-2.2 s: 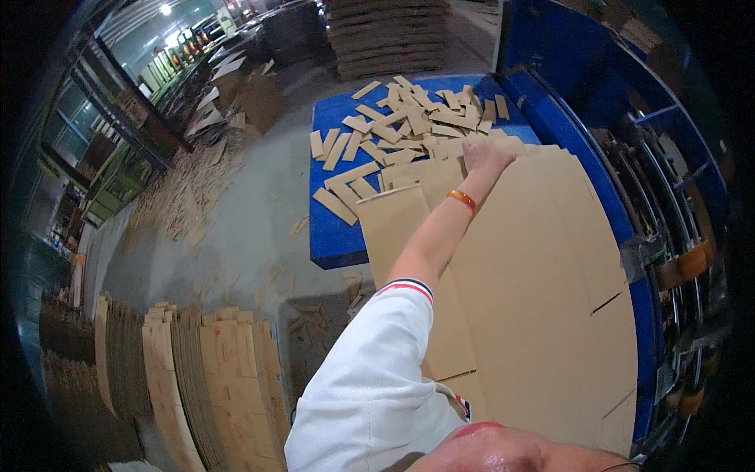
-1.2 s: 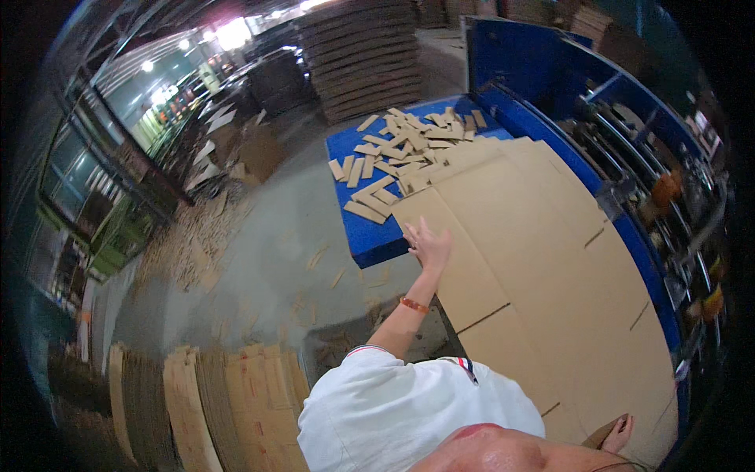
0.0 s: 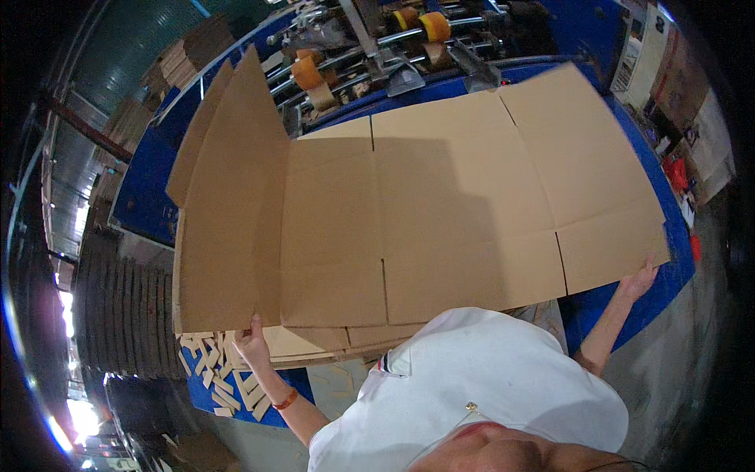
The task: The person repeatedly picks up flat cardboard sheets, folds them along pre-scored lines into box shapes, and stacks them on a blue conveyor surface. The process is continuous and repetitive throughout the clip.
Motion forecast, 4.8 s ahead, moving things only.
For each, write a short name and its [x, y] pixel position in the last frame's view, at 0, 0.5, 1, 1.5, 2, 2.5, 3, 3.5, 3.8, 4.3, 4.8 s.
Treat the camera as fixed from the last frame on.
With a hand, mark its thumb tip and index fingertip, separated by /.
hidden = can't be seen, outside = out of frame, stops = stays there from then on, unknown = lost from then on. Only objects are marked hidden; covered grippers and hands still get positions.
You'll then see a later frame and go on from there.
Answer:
printed cardboard box blank: [407, 212] [419, 189] [419, 157] [389, 126] [359, 82] [359, 82] [359, 82] [359, 82] hidden hidden hidden
printed cardboard box blank: hidden [430, 295] [430, 295] [430, 295] [378, 238] [383, 228] [390, 223] [395, 198] [411, 178] [423, 174] [389, 111]
left hand: [256, 314]/[252, 310] [345, 288]/[344, 265] [359, 255]/[374, 227] [346, 184]/[349, 161] [273, 304]/[256, 313] [252, 359]/[252, 356] [241, 321]/[226, 316] [280, 294]/[271, 288] [364, 288]/[372, 261] [374, 272]/[390, 243] [356, 178]/[358, 155]
right hand: [652, 251]/[652, 244] [559, 206]/[559, 184] [483, 225]/[473, 208] [462, 146]/[450, 128] [467, 124]/[471, 106] [567, 195]/[576, 182] [654, 242]/[650, 235] [608, 217]/[618, 198] [532, 212]/[532, 187] [484, 236]/[473, 219] [449, 138]/[444, 118]

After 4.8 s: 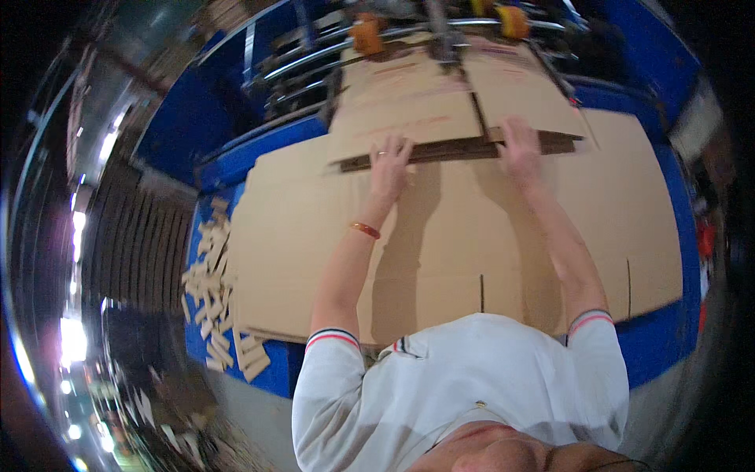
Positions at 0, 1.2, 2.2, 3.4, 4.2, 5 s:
printed cardboard box blank: [448, 100] [423, 58] hidden hidden hidden hidden
printed cardboard box blank: [454, 230] [420, 221] [462, 224] [461, 228] [485, 200] [471, 170]
left hand: [399, 163]/[406, 140] [243, 255]/[231, 269] [224, 317]/[223, 307] [266, 281]/[251, 271] [404, 295]/[430, 271] [390, 254]/[412, 227]
right hand: [505, 146]/[506, 125] [604, 218]/[609, 210] [656, 297]/[657, 291] [656, 311]/[663, 303] [557, 276]/[552, 252] [521, 261]/[521, 223]

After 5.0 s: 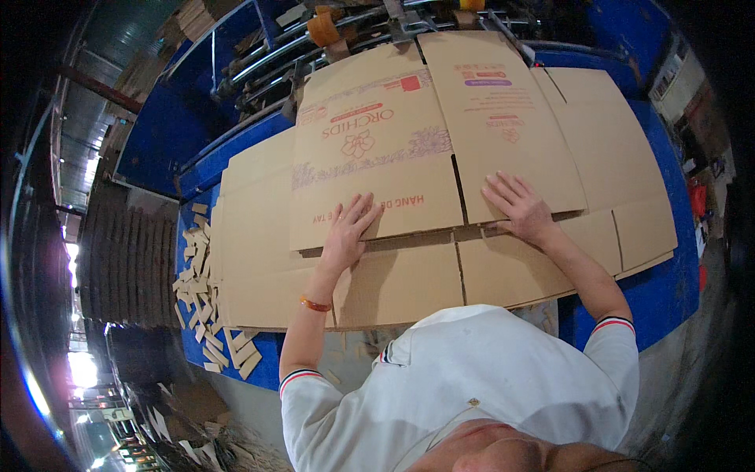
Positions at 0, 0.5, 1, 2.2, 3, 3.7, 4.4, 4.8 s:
printed cardboard box blank: [431, 142] [409, 123] [400, 109] [382, 44] [382, 44] hidden hidden hidden
printed cardboard box blank: [436, 260] [436, 260] [436, 260] [374, 208] [408, 192] [415, 161] [425, 132] [396, 67]
left hand: [362, 235]/[378, 206] [382, 203]/[374, 175] [339, 157]/[320, 145] [198, 323]/[198, 313] [230, 261]/[220, 254] [309, 252]/[303, 233] [361, 216]/[383, 187] [349, 148]/[343, 124]
right hand: [494, 227]/[489, 188] [492, 186]/[491, 147] [506, 152]/[508, 116] [525, 156]/[536, 135] [648, 274]/[650, 267] [584, 198]/[583, 171] [497, 198]/[488, 177] [476, 108]/[476, 84]

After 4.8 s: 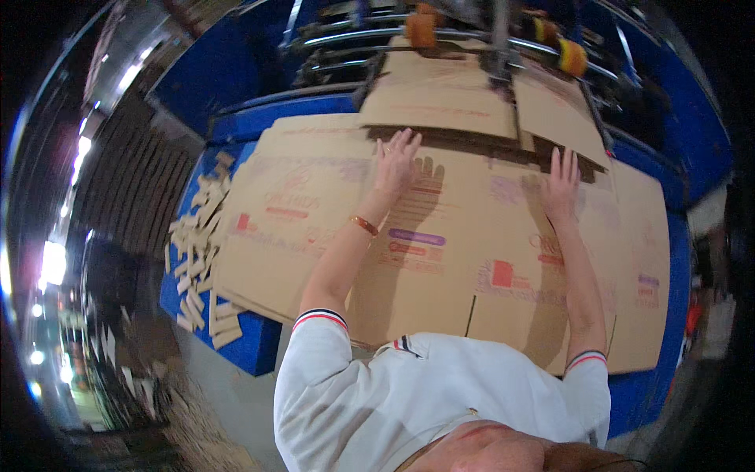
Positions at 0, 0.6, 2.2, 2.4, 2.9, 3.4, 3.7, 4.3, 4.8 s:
printed cardboard box blank: [484, 100] [479, 75] hidden hidden hidden hidden hidden hidden hidden
printed cardboard box blank: [460, 236] [408, 214] [485, 259] [472, 237] [474, 243] [496, 221] [498, 202] [479, 150] [485, 94]
left hand: [413, 163]/[417, 137] [250, 192]/[241, 200] [239, 272]/[240, 260] [243, 254]/[233, 238] [279, 241]/[274, 232] [392, 290]/[426, 281] [394, 265]/[428, 253] [410, 204]/[426, 181] [427, 143]/[420, 118]
right hand: [545, 176]/[555, 154] [533, 127]/[541, 129] [638, 409]/[635, 406] [641, 401]/[643, 393] [617, 359]/[631, 353] [524, 321]/[526, 299] [522, 302]/[523, 278] [537, 238]/[552, 206] [561, 160]/[583, 144]

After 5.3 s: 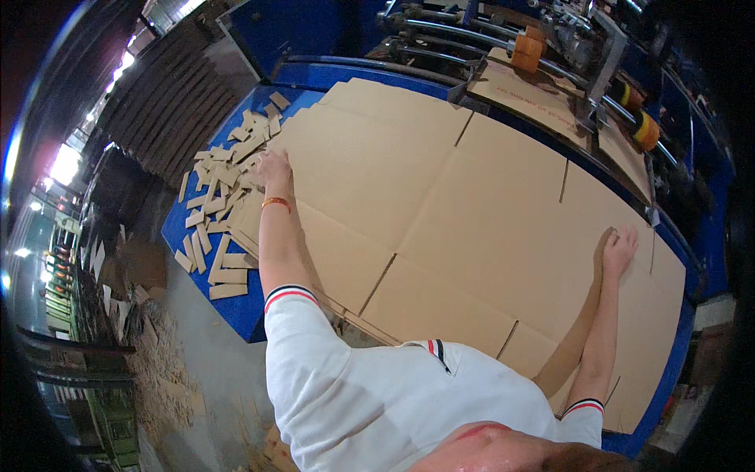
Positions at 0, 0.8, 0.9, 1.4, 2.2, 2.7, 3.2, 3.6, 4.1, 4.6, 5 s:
printed cardboard box blank: [478, 242] [530, 278] [535, 276] [529, 273] [572, 262] [569, 189] [577, 119] [577, 119] [577, 119] [577, 119] hidden
printed cardboard box blank: hidden hidden hidden [403, 332] [403, 332] [403, 332] [511, 255] [480, 246] [510, 252] [542, 275] [571, 306]
left hand: [276, 152]/[260, 155] [170, 156]/[195, 150] [137, 191]/[178, 154] [289, 190]/[283, 174] [428, 289]/[465, 285] [472, 205]/[503, 197] [378, 170]/[368, 152] [267, 163]/[253, 172] [263, 161]/[247, 170] [271, 206]/[255, 209] [251, 229]/[244, 224]
right hand: [614, 228]/[622, 221] [608, 351]/[621, 348] [608, 369]/[621, 372] [606, 439]/[605, 429] [560, 357]/[567, 341] [575, 271]/[585, 249] [601, 313]/[612, 301] [617, 396]/[626, 396] [610, 413]/[615, 415] [626, 421]/[628, 419] [652, 446]/[656, 436]

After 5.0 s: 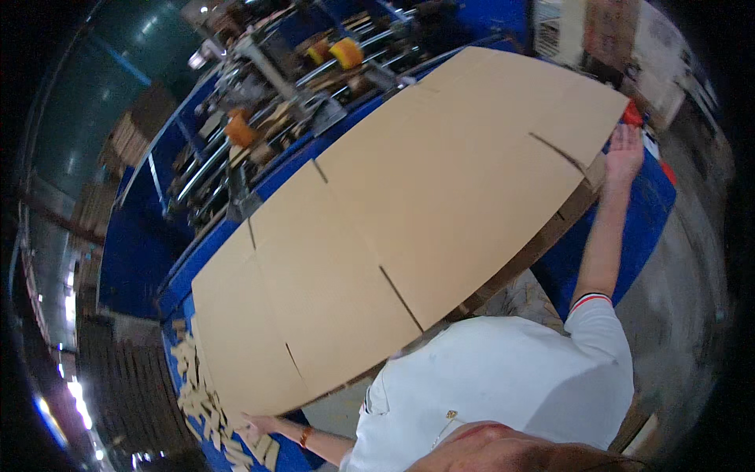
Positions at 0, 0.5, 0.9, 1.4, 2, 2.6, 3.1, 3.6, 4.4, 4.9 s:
printed cardboard box blank: [383, 224] [357, 257] [337, 243] [360, 206] [326, 157] [296, 127] [296, 127] [296, 127] hidden hidden
printed cardboard box blank: hidden hidden [383, 340] [383, 340] [383, 340] [337, 271] [329, 268] [345, 255] [347, 208] [347, 189]
left hand: [239, 409]/[235, 412] [220, 397]/[206, 392] [256, 342]/[249, 337] [343, 323]/[355, 292] [300, 232]/[300, 207] [267, 389]/[257, 410] [244, 414]/[234, 417] [236, 387]/[223, 384] [321, 323]/[319, 293] [325, 288]/[332, 258]
right hand: [636, 132]/[629, 125] [620, 175]/[620, 168] [519, 209]/[515, 185] [453, 263]/[434, 253] [392, 164]/[378, 146] [571, 179]/[588, 173] [604, 181]/[603, 174] [604, 182]/[611, 172] [482, 204]/[473, 183] [440, 215]/[423, 203]

